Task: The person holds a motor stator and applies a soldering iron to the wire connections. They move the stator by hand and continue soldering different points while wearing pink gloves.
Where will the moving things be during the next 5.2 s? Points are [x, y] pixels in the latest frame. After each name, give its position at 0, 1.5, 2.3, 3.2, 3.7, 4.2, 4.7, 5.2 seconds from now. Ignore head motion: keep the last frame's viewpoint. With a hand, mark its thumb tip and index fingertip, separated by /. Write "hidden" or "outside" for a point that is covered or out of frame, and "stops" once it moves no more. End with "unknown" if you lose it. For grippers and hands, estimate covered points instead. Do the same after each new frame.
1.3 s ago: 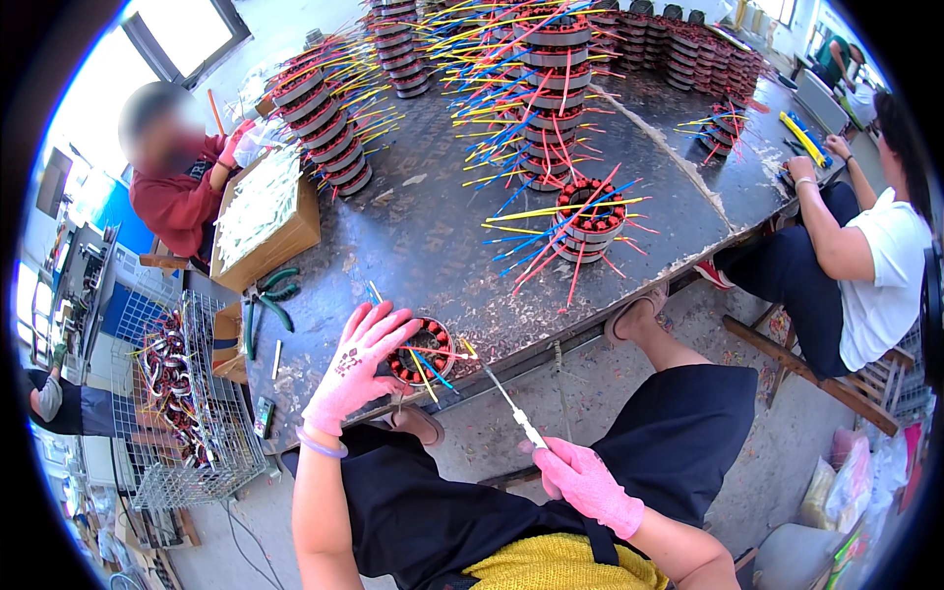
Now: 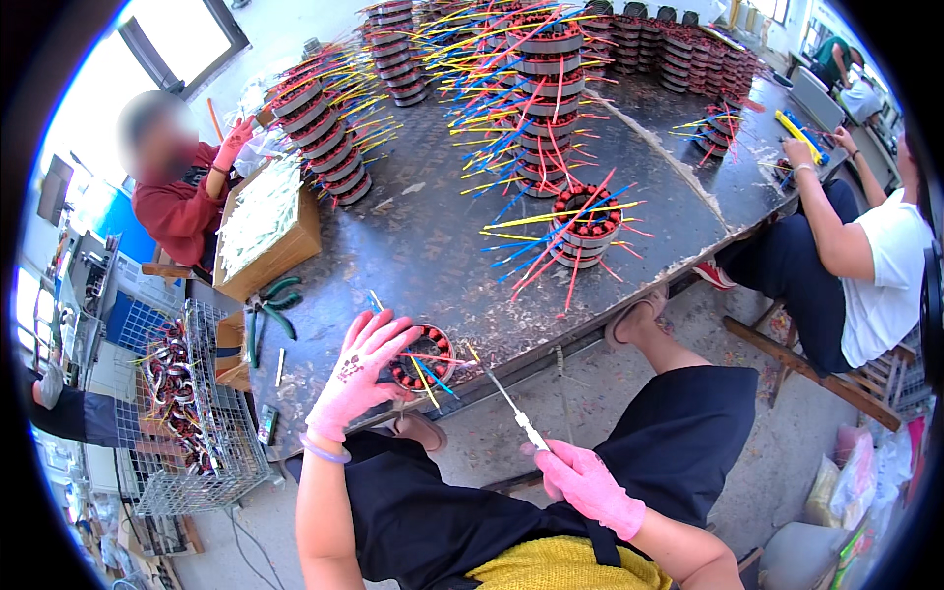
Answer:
red-wound motor stator with colored wires: [420, 358] [379, 233] stops
red-wound motor stator with colored wires: [587, 215] [588, 215] [397, 332] [395, 363] stops
white-handled soldering torch: [529, 429] [681, 375] hidden [503, 413] [499, 415] [508, 423] stops
left hand: [407, 398]/[418, 329] [600, 249]/[565, 174] [409, 375]/[374, 312] [501, 415]/[510, 399] [476, 398]/[497, 399] stops
right hand: [539, 454]/[522, 455] [685, 401]/[662, 408] [553, 436]/[529, 437] [524, 447]/[501, 451] [512, 445]/[492, 455] stops

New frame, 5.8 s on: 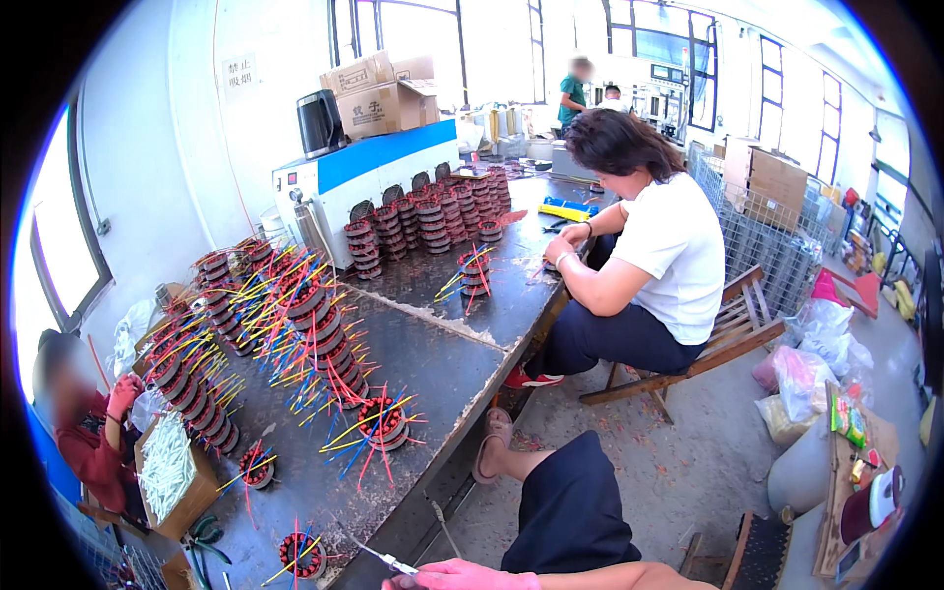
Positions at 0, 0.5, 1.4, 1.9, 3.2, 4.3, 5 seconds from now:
white-handled soldering torch: [398, 565] [409, 562] [414, 561] [410, 563] [427, 558] [431, 569] [430, 580]
left hand: [387, 585]/[409, 580] [331, 577]/[275, 532] [337, 580]/[283, 534] [338, 572]/[297, 536] [336, 537]/[303, 523] [344, 571]/[289, 527] [338, 575]/[294, 527]
right hand: [410, 576]/[397, 589] [421, 573]/[408, 580] [424, 572]/[414, 583] [427, 577]/[420, 583] [439, 570]/[437, 576] [444, 584]/[443, 588] outside

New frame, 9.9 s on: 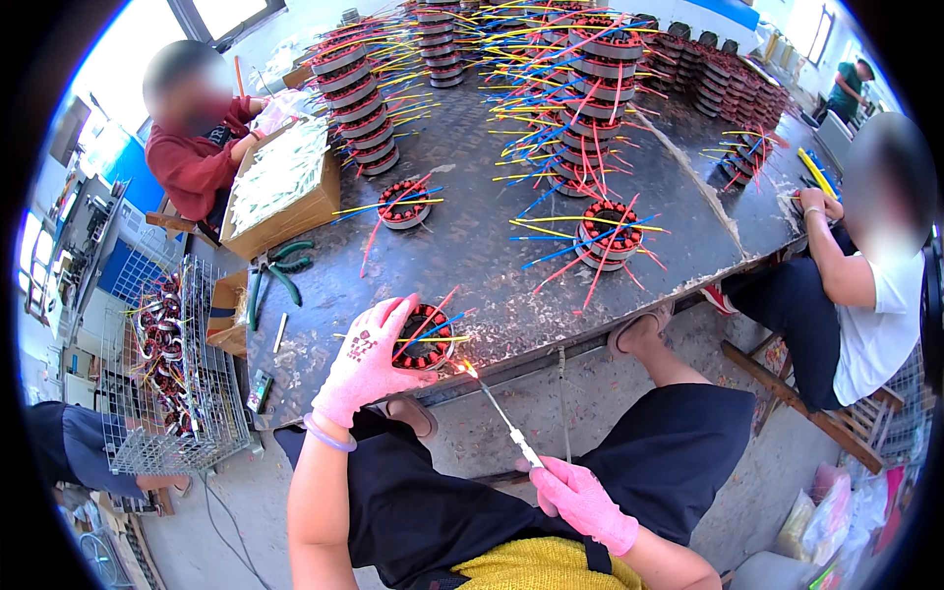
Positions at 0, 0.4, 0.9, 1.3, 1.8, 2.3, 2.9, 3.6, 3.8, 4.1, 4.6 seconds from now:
red-wound motor stator with colored wires: [419, 339] [415, 335] [410, 330] [394, 315] [392, 321] [392, 323] [392, 323] [392, 321] [395, 317] [414, 342] [418, 346]
white-handled soldering torch: [525, 447] [523, 446] [530, 445] [523, 449] [519, 450] [519, 450] [518, 449] [517, 449] [525, 445] [543, 439] [540, 442]

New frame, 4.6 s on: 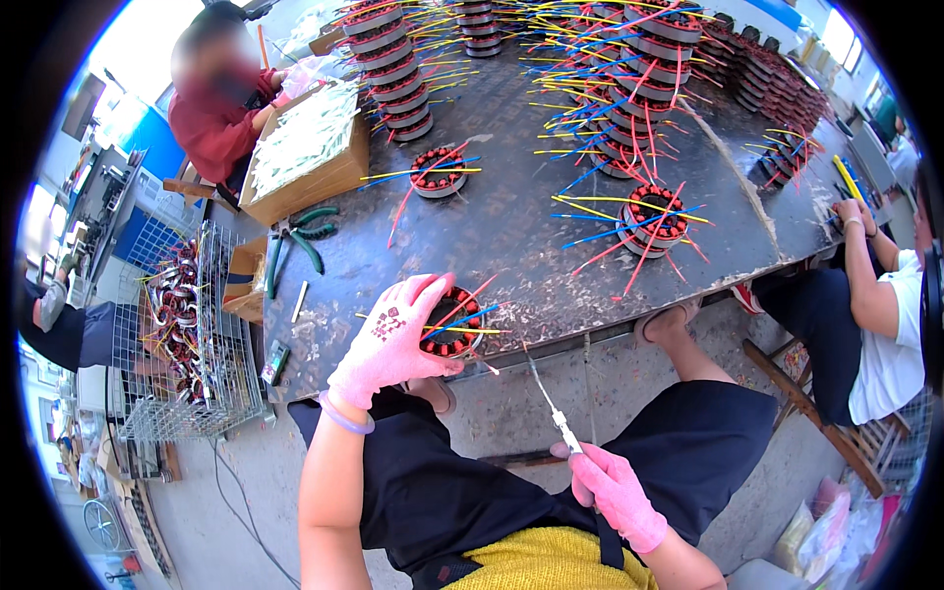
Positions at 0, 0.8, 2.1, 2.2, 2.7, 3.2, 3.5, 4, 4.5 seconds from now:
red-wound motor stator with colored wires: [450, 323] [447, 347] [450, 327] [449, 325] [452, 324] [453, 323] [453, 322] [453, 323] hidden
white-handled soldering torch: [566, 431] [578, 428] [556, 428] [554, 428] [553, 429] stops
left hand: [451, 364]/[451, 276] outside [456, 369]/[459, 282] stops
right hand: [574, 458]/[555, 452] [589, 459]/[567, 451] [564, 456]/[546, 448] [564, 458]/[546, 450] [560, 459]/[543, 448] [559, 459]/[538, 451] stops

